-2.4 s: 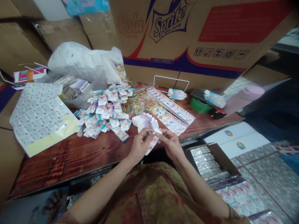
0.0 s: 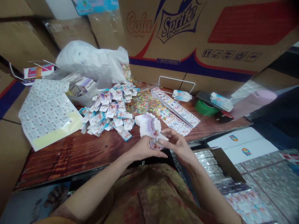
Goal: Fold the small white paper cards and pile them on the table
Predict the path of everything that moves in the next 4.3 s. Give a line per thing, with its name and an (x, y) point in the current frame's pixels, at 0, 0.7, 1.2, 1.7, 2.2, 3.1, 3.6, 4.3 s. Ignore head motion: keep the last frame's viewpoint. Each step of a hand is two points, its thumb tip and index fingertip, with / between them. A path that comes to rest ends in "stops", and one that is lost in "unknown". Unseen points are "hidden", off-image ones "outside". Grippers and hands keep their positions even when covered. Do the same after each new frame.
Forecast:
white and purple paper card: (156, 143) (155, 144) (156, 144) (154, 147) (98, 93) (99, 88) stops
white and purple paper card: hidden hidden hidden hidden (156, 137) (158, 141) (156, 142) (156, 144)
left hand: (167, 157)/(160, 151) (152, 135)/(152, 134) (153, 139)/(154, 139) (151, 140)/(152, 141) (111, 99)/(109, 92) (156, 143)/(158, 148) (161, 152)/(156, 149) (161, 141)/(158, 134)
right hand: (161, 141)/(162, 135) (160, 141)/(156, 136) (160, 141)/(158, 137) (160, 145)/(153, 139) (152, 136)/(157, 135) (159, 137)/(161, 142) (159, 145)/(161, 149) (161, 140)/(162, 138)

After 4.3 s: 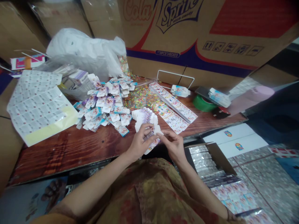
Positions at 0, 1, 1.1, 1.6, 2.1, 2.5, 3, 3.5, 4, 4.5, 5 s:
white and purple paper card: (152, 139) (153, 140) (153, 141) (127, 122) hidden hidden hidden hidden hidden hidden hidden
white and purple paper card: hidden hidden hidden hidden (146, 127) (147, 136) (144, 160) (149, 176) (147, 178) (148, 173) (146, 176)
left hand: (158, 136)/(155, 129) (151, 133)/(153, 129) (151, 133)/(153, 129) (125, 114)/(127, 112) (136, 121)/(137, 116) (150, 142)/(146, 145) (148, 166)/(147, 168) (150, 183)/(152, 182) (149, 184)/(151, 184) (152, 181)/(153, 180) (162, 191)/(153, 184)
right hand: (158, 135)/(159, 133) (159, 136)/(156, 137) (160, 135)/(156, 138) (153, 132)/(154, 129) (151, 128)/(152, 131) (153, 139)/(152, 142) (148, 162)/(147, 167) (148, 184)/(150, 186) (146, 187)/(149, 189) (148, 179)/(150, 182) (158, 182)/(158, 173)

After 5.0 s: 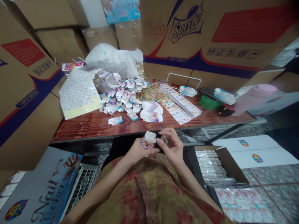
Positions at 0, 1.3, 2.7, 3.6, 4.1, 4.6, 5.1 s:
white and purple paper card: (149, 141) (147, 131) (132, 100) hidden hidden hidden hidden
white and purple paper card: hidden hidden hidden (152, 116) (153, 110) (148, 113) (150, 112)
left hand: (160, 151)/(153, 149) (145, 124)/(147, 125) (127, 95)/(128, 93) (148, 119)/(150, 114) (157, 113)/(159, 113) (153, 117)/(151, 118) (158, 118)/(154, 118)
right hand: (156, 139)/(157, 135) (151, 124)/(150, 124) (155, 114)/(155, 112) (155, 110)/(156, 114) (155, 108)/(154, 110) (151, 110)/(152, 113) (153, 109)/(154, 108)

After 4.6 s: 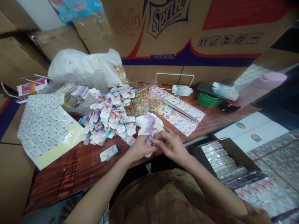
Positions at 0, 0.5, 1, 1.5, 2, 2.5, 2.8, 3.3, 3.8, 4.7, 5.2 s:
white and purple paper card: (150, 142) (153, 142) (151, 143) (152, 145) (146, 147) hidden hidden hidden hidden hidden hidden
white and purple paper card: hidden hidden hidden hidden hidden (152, 136) (153, 134) (154, 139) (150, 144) (150, 146) (141, 143)
left hand: (158, 146)/(155, 147) (165, 147)/(159, 145) (150, 134)/(152, 135) (149, 137)/(150, 139) (140, 136)/(141, 138) (140, 128)/(140, 122) (151, 137)/(151, 129) (163, 145)/(161, 144) (163, 152)/(156, 145) (145, 140)/(145, 138) (136, 134)/(137, 131)
right hand: (154, 140)/(156, 143) (156, 140)/(156, 134) (157, 136)/(154, 135) (155, 137)/(154, 135) (156, 142)/(151, 139) (153, 133)/(155, 131) (157, 129)/(158, 134) (159, 139)/(158, 143) (151, 141)/(152, 138) (151, 139)/(151, 138) (154, 142)/(150, 136)

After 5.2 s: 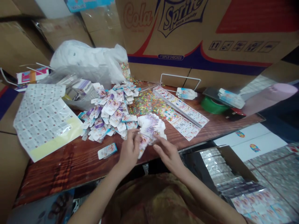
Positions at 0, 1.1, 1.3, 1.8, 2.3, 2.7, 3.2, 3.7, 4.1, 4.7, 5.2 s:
white and purple paper card: hidden (154, 139) (156, 137) (153, 141) (157, 143) (157, 146) (157, 148) (122, 113) hidden hidden hidden
left hand: (138, 134)/(139, 130) (149, 140)/(151, 133) (156, 140)/(154, 134) (162, 148)/(158, 149) (166, 147)/(160, 137) (152, 137)/(154, 135) (153, 142)/(153, 136) (121, 112)/(121, 106) (147, 135)/(150, 128) (156, 139)/(154, 137) (165, 152)/(159, 151)
right hand: (156, 144)/(152, 137) (158, 132)/(157, 135) (160, 133)/(159, 136) (157, 142)/(157, 145) (161, 140)/(162, 138) (163, 143)/(158, 139) (162, 143)/(160, 142) (158, 137)/(160, 134) (155, 135)/(161, 133) (162, 133)/(162, 136) (163, 142)/(163, 141)

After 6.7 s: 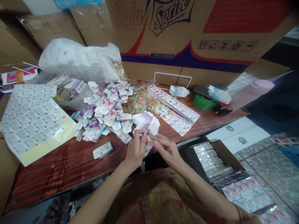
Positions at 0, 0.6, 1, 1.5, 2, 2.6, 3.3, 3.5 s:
white and purple paper card: hidden (147, 137) (147, 139) (150, 141) (151, 144) (151, 146) (109, 102) hidden
left hand: (145, 136)/(145, 136) (132, 122)/(133, 114) (144, 141)/(146, 134) (157, 147)/(155, 150) (162, 152)/(156, 147) (149, 138)/(149, 136) (113, 107)/(112, 100) (116, 105)/(113, 94)
right hand: (154, 141)/(147, 138) (148, 134)/(154, 130) (148, 135)/(151, 135) (154, 139)/(152, 144) (153, 140)/(154, 135) (154, 139)/(153, 137) (149, 134)/(155, 131) (146, 137)/(153, 134)

